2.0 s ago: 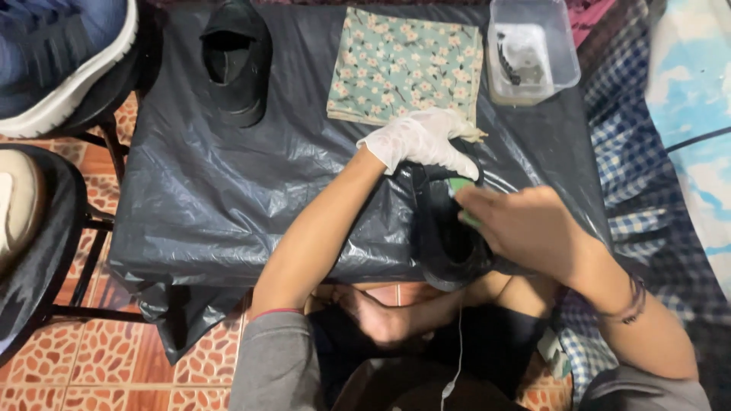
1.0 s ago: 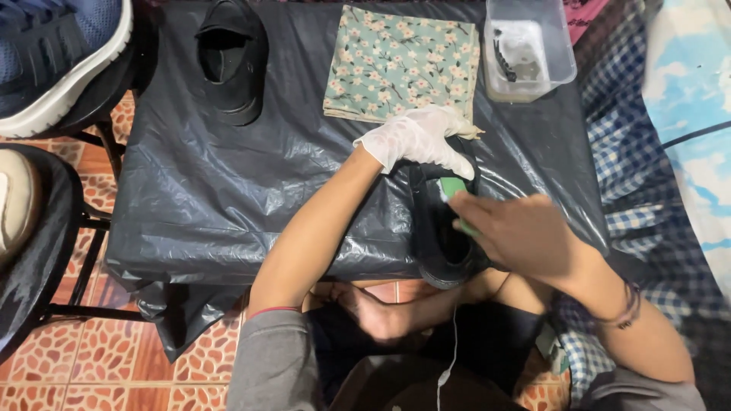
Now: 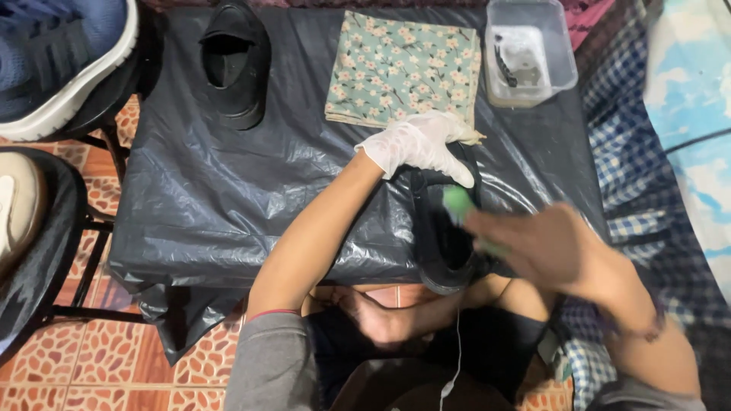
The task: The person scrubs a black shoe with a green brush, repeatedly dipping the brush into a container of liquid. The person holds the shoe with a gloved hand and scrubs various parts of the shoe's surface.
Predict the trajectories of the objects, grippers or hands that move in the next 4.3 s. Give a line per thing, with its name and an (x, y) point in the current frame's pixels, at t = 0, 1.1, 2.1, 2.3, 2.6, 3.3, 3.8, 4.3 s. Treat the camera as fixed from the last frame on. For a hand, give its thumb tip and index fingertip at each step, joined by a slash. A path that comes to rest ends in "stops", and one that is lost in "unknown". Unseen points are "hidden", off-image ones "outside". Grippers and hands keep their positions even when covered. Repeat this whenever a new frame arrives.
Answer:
green scrub brush: (474, 223) (482, 278) (474, 196) (476, 218) (463, 206) (461, 202) (458, 195) (452, 193)
left hand: (464, 185)/(474, 139) (465, 190)/(473, 141) (472, 189)/(477, 140) (471, 190)/(477, 141) (470, 189)/(474, 143) (473, 188)/(478, 141) (479, 184)/(478, 144) (477, 176)/(474, 141)
right hand: (492, 247)/(470, 220) (516, 313)/(490, 289) (496, 200)/(483, 194) (497, 240)/(486, 225) (480, 246)/(466, 209) (481, 246)/(465, 198) (468, 212)/(466, 195) (466, 206)/(462, 193)

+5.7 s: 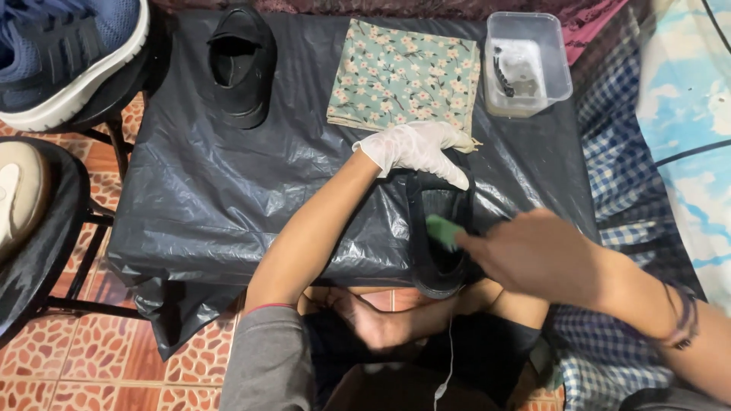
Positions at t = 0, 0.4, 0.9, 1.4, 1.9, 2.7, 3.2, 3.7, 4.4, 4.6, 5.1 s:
black loafer shoe: (439, 223) (440, 220) (442, 218) (443, 218) (440, 210) (433, 194) (446, 195) (451, 202) (449, 231) stops
green scrub brush: (463, 240) (459, 196) (465, 203) (467, 227) (459, 219) (461, 205) (454, 198) (451, 170) (463, 209) (470, 193) (462, 200)
left hand: (467, 185)/(475, 150) (467, 183)/(471, 145) (468, 183)/(472, 144) (471, 187)/(480, 144) (482, 162)/(478, 119) (422, 266)/(408, 238) (371, 219)/(374, 196) (368, 188)/(373, 175) (404, 153)/(431, 157) (431, 168)/(445, 154) (427, 174)/(450, 151)
right hand: (477, 257)/(471, 246) (477, 220)/(472, 199) (494, 225)/(481, 208) (481, 246)/(483, 231) (476, 240)/(462, 213) (502, 211)/(477, 198) (471, 199)/(479, 198) (473, 170)/(473, 165) (473, 213)/(491, 214) (481, 197)/(488, 195) (490, 215)/(469, 196)

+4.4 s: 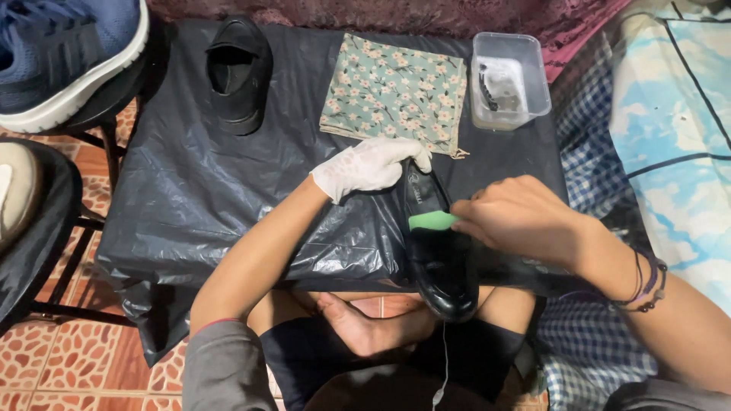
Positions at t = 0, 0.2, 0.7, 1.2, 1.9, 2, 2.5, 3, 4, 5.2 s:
green scrub brush: (452, 220) (459, 206) (451, 212) (461, 214) (545, 78) (547, 77) (543, 93) (554, 83) (541, 92) (535, 91)
left hand: (396, 165)/(422, 170) (422, 180)/(435, 168) (418, 186)/(441, 165) (415, 186)/(439, 162) (423, 224)/(439, 172) (424, 226)/(440, 173) (435, 234)/(443, 168) (434, 228)/(443, 166) (442, 228)/(446, 165) (441, 225)/(444, 164)
right hand: (462, 224)/(478, 226) (469, 210)/(476, 207) (477, 227)/(458, 209) (474, 222)/(469, 217) (557, 90)/(560, 81) (557, 88)/(560, 80) (543, 90)/(545, 83) (554, 80)/(558, 65) (539, 89)/(539, 87) (538, 88)/(537, 82)

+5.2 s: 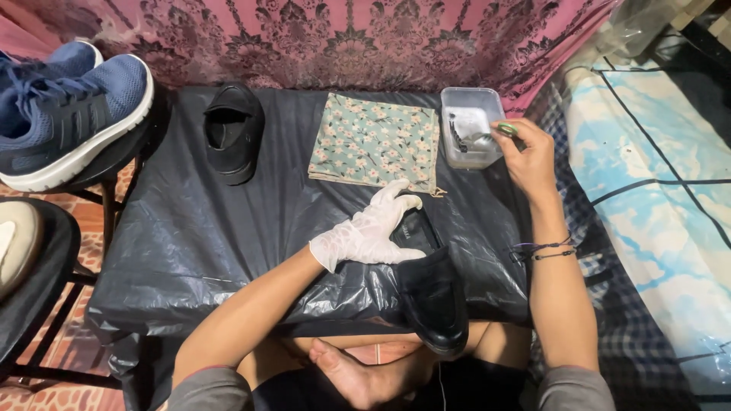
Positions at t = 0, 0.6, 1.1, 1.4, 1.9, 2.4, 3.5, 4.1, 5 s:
green scrub brush: (491, 135) (492, 135) (494, 134) (498, 133) (499, 133) (510, 128) (426, 223) (420, 229) (424, 231)
left hand: (421, 257)/(419, 201) (421, 266)/(417, 202) (421, 263)/(420, 200) (421, 260)/(421, 199) (423, 261)/(421, 197) (420, 261)/(420, 197) (426, 256)/(413, 186) (427, 257)/(412, 184) (424, 259)/(409, 180)
right hand: (493, 132)/(491, 127) (494, 134)/(491, 130) (498, 134)/(495, 129) (500, 133)/(498, 129) (501, 133)/(499, 129) (514, 121)/(513, 113) (434, 232)/(426, 225) (434, 245)/(420, 238) (437, 239)/(427, 236)

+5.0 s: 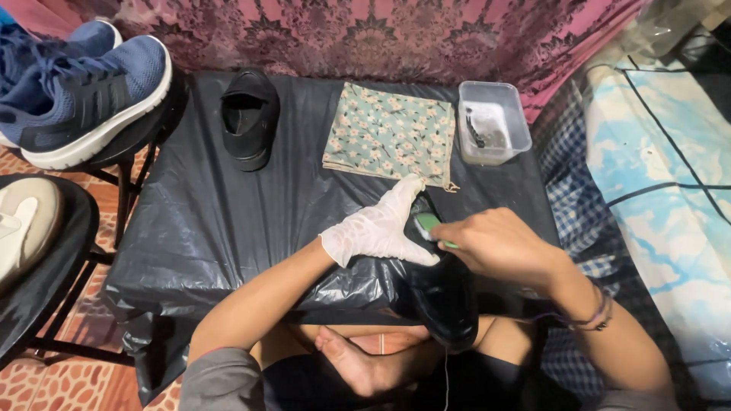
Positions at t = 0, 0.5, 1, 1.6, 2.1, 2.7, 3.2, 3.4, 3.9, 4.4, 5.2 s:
green scrub brush: (437, 232) (435, 217) (436, 227) (436, 219) (436, 223) (457, 240) (440, 221) (446, 225) (444, 221) (444, 223) (443, 229)
right hand: (450, 240)/(440, 237) (448, 227)/(431, 214) (445, 243)/(434, 236) (448, 231)/(431, 221) (441, 238)/(430, 229) (470, 248)/(453, 242) (451, 235)/(433, 221) (464, 240)/(449, 233) (470, 232)/(444, 221) (477, 238)/(441, 225) (467, 243)/(445, 234)

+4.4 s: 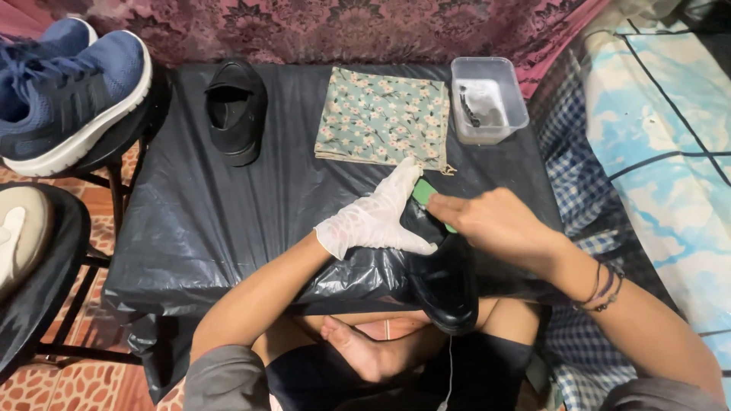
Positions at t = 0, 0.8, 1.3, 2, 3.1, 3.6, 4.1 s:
green scrub brush: (436, 205) (436, 212) (435, 225) (436, 205) (441, 204) (437, 200) (433, 210)
right hand: (470, 218)/(433, 208) (461, 224)/(438, 217) (445, 240)/(431, 229) (447, 220)/(428, 207) (457, 218)/(438, 208) (451, 213)/(431, 202) (445, 227)/(428, 214)

